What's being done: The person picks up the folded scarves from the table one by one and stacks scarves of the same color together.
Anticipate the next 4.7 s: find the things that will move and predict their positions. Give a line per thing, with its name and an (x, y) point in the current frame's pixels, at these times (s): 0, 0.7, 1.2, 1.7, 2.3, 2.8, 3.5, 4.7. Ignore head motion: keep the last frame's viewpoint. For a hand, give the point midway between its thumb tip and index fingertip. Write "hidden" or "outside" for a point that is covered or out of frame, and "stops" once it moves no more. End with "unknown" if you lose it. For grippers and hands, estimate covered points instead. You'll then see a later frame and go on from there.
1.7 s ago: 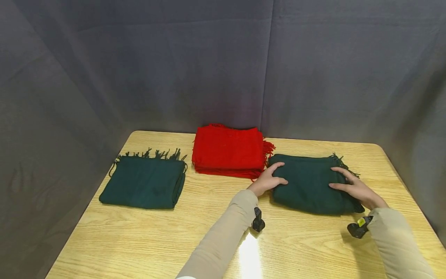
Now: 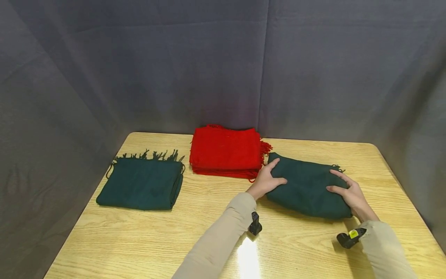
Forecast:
folded dark green fringed scarf: (309, 187) (309, 183) (309, 183) (309, 185) (309, 187) (309, 189) (308, 194) (296, 201)
left hand: (281, 167) (282, 163) (282, 163) (280, 163) (280, 166) (277, 168) (276, 173) (260, 183)
right hand: (322, 175) (326, 172) (328, 172) (330, 172) (331, 174) (331, 176) (332, 180) (322, 189)

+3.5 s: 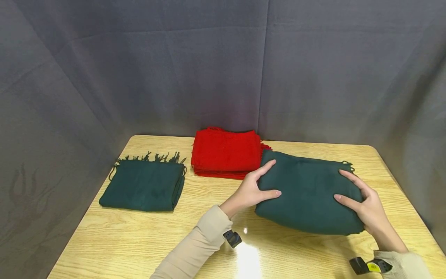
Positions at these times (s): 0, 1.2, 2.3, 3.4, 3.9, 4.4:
folded dark green fringed scarf: (308, 194) (296, 201) (277, 212) (264, 222) (261, 227) (260, 229)
left hand: (276, 173) (261, 183) (243, 194) (233, 206) (230, 209) (225, 210)
right hand: (331, 180) (322, 189) (305, 200) (289, 211) (283, 214) (283, 216)

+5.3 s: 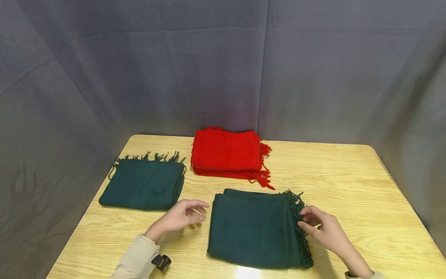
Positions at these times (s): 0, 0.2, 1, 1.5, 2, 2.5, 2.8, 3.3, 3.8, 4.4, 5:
left hand: (208, 208) (201, 206) (180, 196) (167, 189) (156, 186) (148, 183) (145, 178) (138, 174) (133, 175) stops
right hand: (295, 215) (289, 209) (260, 198) (245, 191) (226, 183) (213, 177) (207, 174) (197, 175) (190, 176) (183, 177) (178, 181)

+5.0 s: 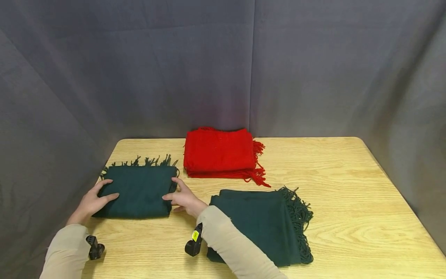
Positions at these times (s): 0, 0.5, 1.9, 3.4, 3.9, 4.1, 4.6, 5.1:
right hand: (172, 185) (169, 185) (171, 189) (172, 182) (173, 180) (174, 179) (176, 177) (180, 175)

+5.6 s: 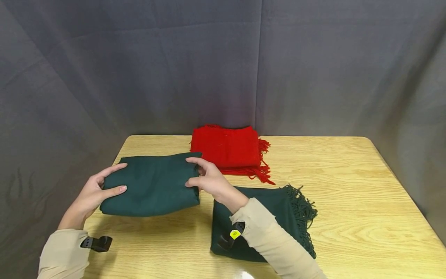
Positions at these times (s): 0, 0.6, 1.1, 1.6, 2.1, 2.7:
folded dark green fringed scarf: (153, 184) (161, 184) (168, 183) (176, 181) (185, 180) (196, 182)
left hand: (133, 173) (139, 174) (144, 172) (151, 171) (160, 172) (168, 173)
right hand: (188, 169) (196, 169) (203, 167) (210, 166) (219, 166) (228, 168)

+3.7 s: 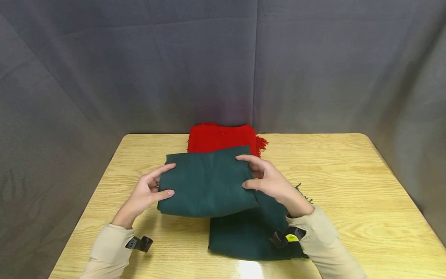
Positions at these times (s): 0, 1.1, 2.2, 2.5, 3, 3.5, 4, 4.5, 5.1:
folded dark green fringed scarf: hidden (226, 186) (249, 196) (252, 202) (256, 212) (257, 220) stops

